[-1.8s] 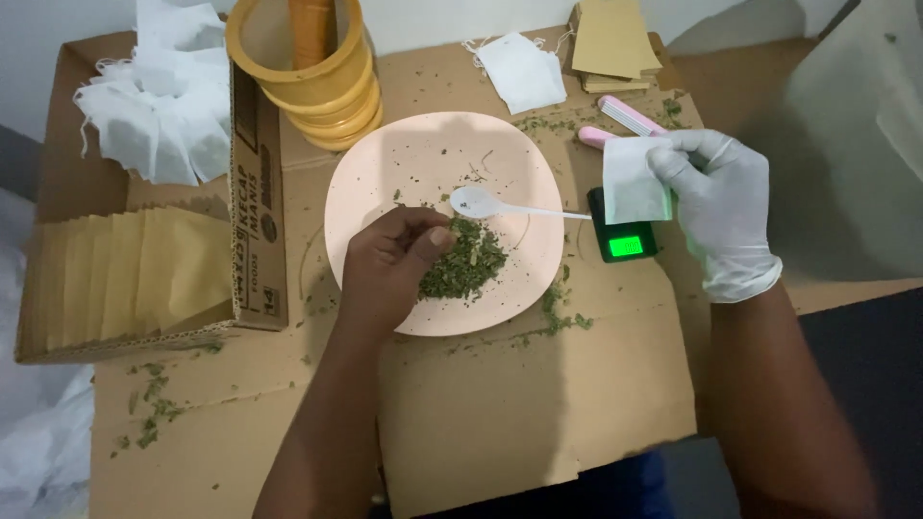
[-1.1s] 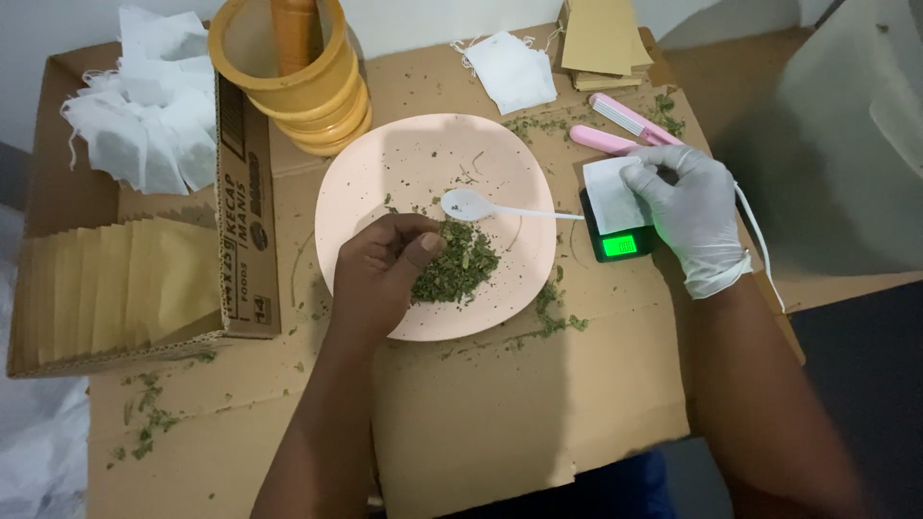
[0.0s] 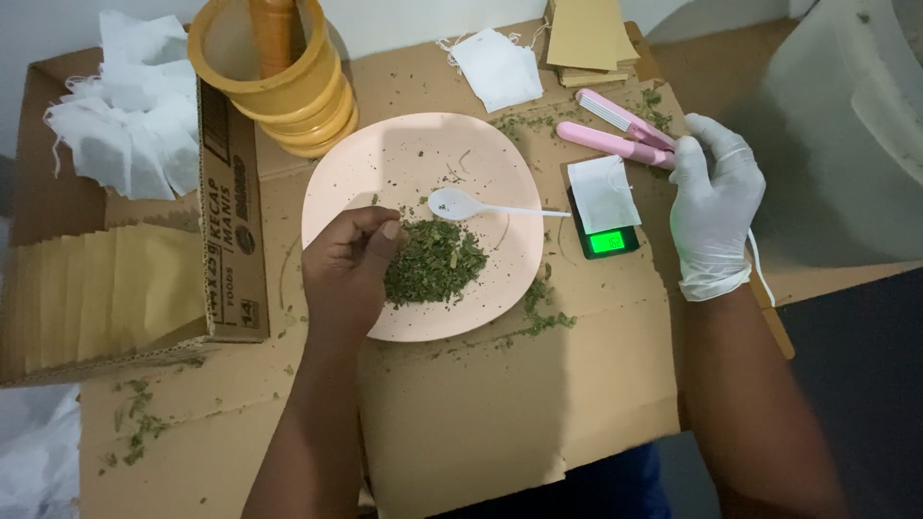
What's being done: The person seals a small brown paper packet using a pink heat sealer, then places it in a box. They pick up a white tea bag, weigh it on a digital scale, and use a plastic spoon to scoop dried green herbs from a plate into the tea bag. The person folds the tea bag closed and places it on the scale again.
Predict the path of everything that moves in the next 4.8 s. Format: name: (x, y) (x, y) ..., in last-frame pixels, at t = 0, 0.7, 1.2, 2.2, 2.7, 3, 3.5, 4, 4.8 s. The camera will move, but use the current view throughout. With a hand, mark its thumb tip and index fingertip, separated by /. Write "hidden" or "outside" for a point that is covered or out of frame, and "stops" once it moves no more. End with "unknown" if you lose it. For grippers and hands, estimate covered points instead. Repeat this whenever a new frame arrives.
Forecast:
white tea bag: (603, 195) (603, 195) (603, 195) (603, 195) (603, 198) (605, 198) (601, 198) (596, 173) (365, 226)
left hand: (392, 227)/(397, 220) (388, 226)/(396, 223) (388, 225)/(396, 225) (388, 228)/(395, 220) (387, 227)/(393, 219) (385, 227)/(390, 217) (381, 226)/(386, 219) (387, 227)/(391, 218) (352, 217)/(345, 210)
right hand: (693, 143)/(689, 118) (694, 142)/(689, 119) (693, 141)/(689, 119) (667, 143)/(665, 121) (608, 147)/(573, 152) (628, 134)/(586, 114) (610, 159)/(572, 160) (612, 140)/(625, 166) (377, 184)/(379, 180)

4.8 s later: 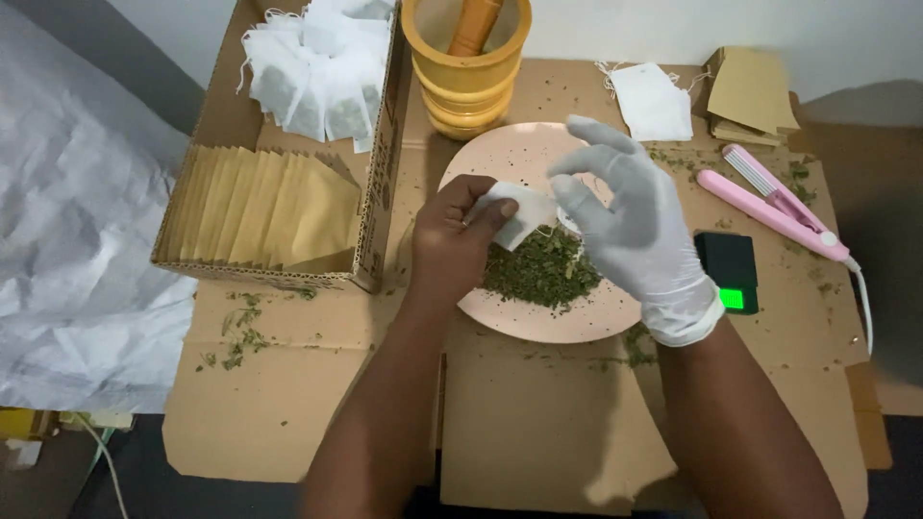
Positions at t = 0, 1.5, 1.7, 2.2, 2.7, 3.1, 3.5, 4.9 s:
white tea bag: (521, 215) (515, 218) (523, 220) (537, 207) (550, 211) stops
white plastic spoon: (568, 221) (601, 194) (586, 202) (597, 191) (596, 203) (598, 207) (602, 206) (611, 209)
left hand: (509, 203)/(500, 195) (498, 205)/(507, 200) (507, 209)/(514, 202) (520, 231)/(517, 167) (524, 229)/(521, 196) (525, 229)/(522, 194) (524, 225)/(521, 190) (520, 225)/(517, 187)
right hand: (560, 179)/(557, 176) (617, 190)/(625, 191) (605, 185)/(624, 202) (599, 174)/(670, 168) (608, 208)/(607, 202) (613, 213)/(613, 212) (613, 211)/(613, 204) (622, 218)/(619, 214)

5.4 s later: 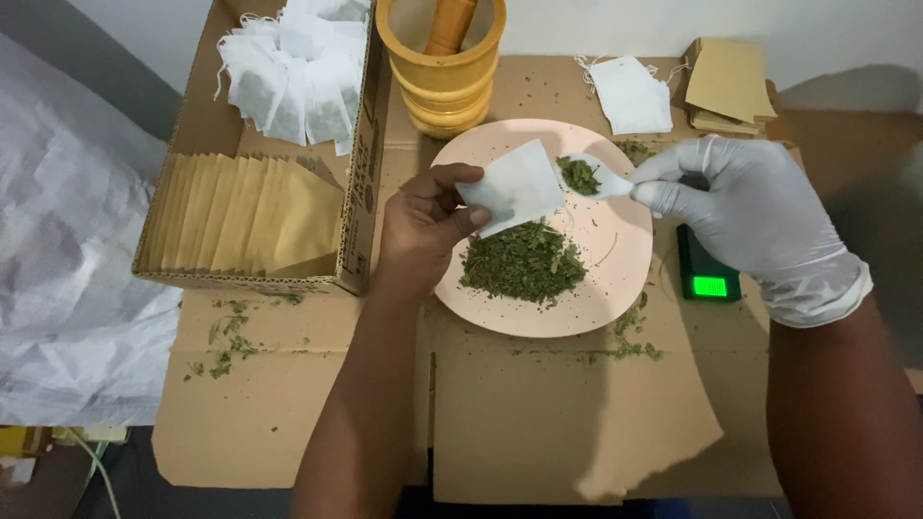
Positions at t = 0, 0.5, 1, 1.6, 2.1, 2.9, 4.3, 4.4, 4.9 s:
white tea bag: (512, 187) (469, 173) (506, 185) (513, 189) (517, 192) (521, 194) (528, 226) stops
white plastic spoon: (623, 185) (592, 218) (592, 221) stops
left hand: (488, 215)/(477, 177) (493, 201)/(463, 140) (513, 219)/(508, 165) (520, 210)/(516, 171) (519, 209)/(520, 181) (532, 217)/(529, 176) (515, 224)/(532, 213) (516, 225)/(533, 192) (517, 219)/(523, 185)
right hand: (637, 189)/(629, 182) (602, 231)/(598, 222) (551, 207)/(553, 193) (597, 167)/(609, 130) (565, 180)/(573, 140) (552, 188)/(560, 141) (556, 202)/(570, 156) stops

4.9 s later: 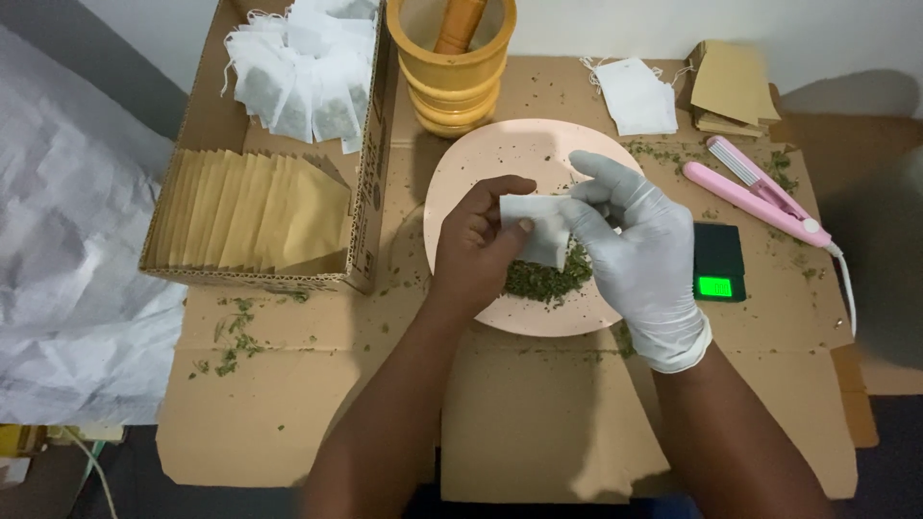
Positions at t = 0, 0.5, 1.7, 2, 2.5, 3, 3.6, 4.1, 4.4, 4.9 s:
white tea bag: (537, 229) (550, 230) (561, 212) (552, 207) (567, 215) (544, 200) (541, 197) (563, 217) (571, 216) (637, 192)
left hand: (526, 219)/(533, 185) (548, 225)/(545, 193) (556, 242)/(551, 195) (548, 220)/(544, 199) (563, 249)/(545, 190) (544, 228)/(522, 176) (538, 226)/(522, 176) (566, 244)/(553, 195) (563, 245)/(552, 197) (549, 235)/(540, 191)
right hand: (565, 203)/(583, 157) (581, 197)/(603, 153) (644, 175)/(646, 140) (643, 203)/(648, 165) (592, 234)/(614, 186) (642, 216)/(653, 176) (638, 218)/(651, 176) (575, 246)/(598, 197) (581, 240)/(611, 192) (639, 216)/(681, 164)

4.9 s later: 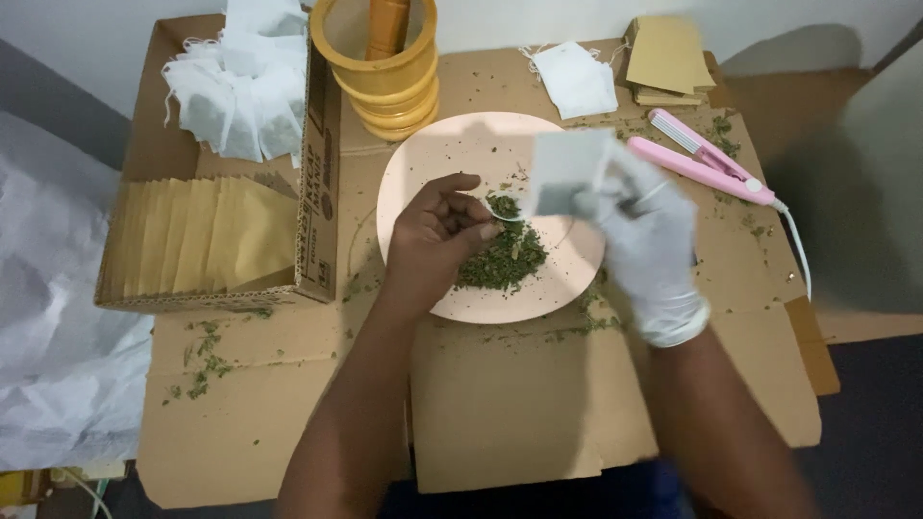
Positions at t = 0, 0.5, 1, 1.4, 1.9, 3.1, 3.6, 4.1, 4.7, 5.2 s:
white tea bag: (568, 173) (701, 171) (616, 192) (574, 184) (565, 184) (562, 183) (560, 184) (560, 185) (608, 213) (651, 212)
left hand: (490, 225)/(477, 183) (511, 228)/(511, 204) (597, 199)/(596, 193) (555, 191)/(560, 192) (546, 190)/(555, 190) (545, 189)/(551, 188) (543, 190)/(549, 191) (547, 191)/(551, 192) (589, 214)/(591, 217) (599, 220)/(594, 216)
right hand: (572, 196)/(605, 142) (709, 191)/(698, 143) (636, 220)/(651, 161) (696, 205)/(684, 176) (693, 217)/(657, 214) (716, 216)/(729, 179) (692, 247)/(700, 184) (688, 248)/(690, 186) (653, 237)/(668, 185) (673, 222)/(705, 169)

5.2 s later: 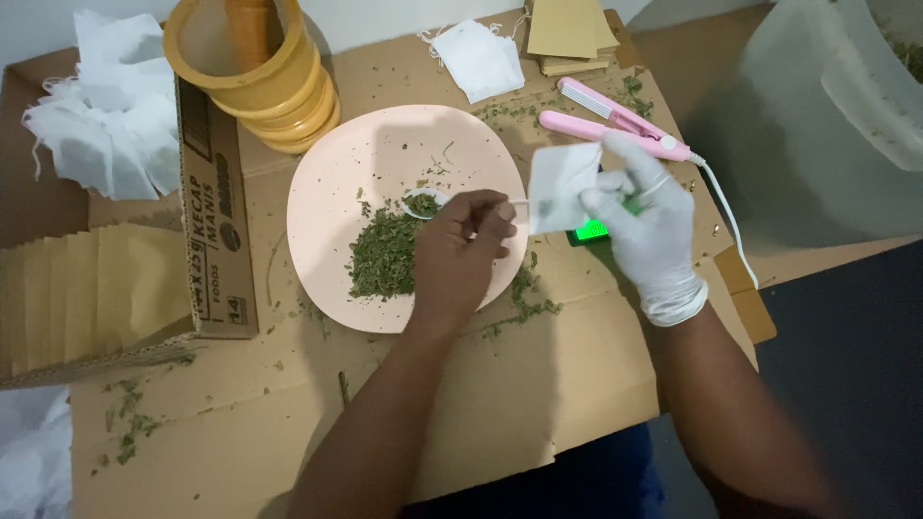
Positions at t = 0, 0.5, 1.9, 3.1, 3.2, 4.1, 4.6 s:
white tea bag: (564, 187) (600, 169) (582, 182) stops
left hand: (503, 208)/(503, 202) (472, 199)/(474, 190) stops
right hand: (587, 194)/(609, 135) (622, 172)/(648, 120) (648, 159)/(655, 128) stops

